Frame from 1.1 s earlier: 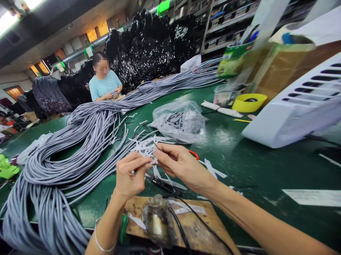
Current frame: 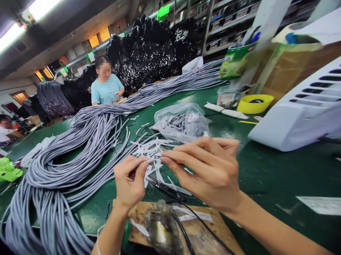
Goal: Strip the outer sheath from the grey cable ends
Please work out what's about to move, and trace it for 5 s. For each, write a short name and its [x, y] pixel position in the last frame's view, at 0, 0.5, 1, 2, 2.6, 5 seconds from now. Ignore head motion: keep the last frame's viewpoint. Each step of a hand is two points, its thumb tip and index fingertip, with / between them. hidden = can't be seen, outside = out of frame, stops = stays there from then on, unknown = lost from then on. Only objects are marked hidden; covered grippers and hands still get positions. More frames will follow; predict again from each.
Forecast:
short grey cable piece: [154, 160] [154, 161] [156, 159] [155, 160] [153, 160] [164, 175]
left hand: [147, 162]/[153, 162] [148, 163]/[154, 163] [144, 159]/[153, 163] [148, 162]/[156, 164] [146, 161]/[153, 165] [162, 181]/[167, 180]
right hand: [163, 153]/[164, 158] [163, 154]/[164, 158] [167, 154]/[165, 157] [166, 157]/[159, 161] [165, 158]/[161, 157] [156, 167]/[157, 164]

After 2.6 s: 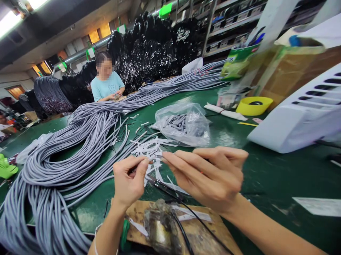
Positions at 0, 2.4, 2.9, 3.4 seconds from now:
short grey cable piece: [155, 159] [165, 174] [162, 170] [161, 162]
left hand: [147, 160]/[154, 164] [163, 180]/[168, 180] [160, 176]/[166, 182] [158, 169]/[166, 174]
right hand: [168, 158]/[164, 156] [157, 166]/[158, 163] unknown

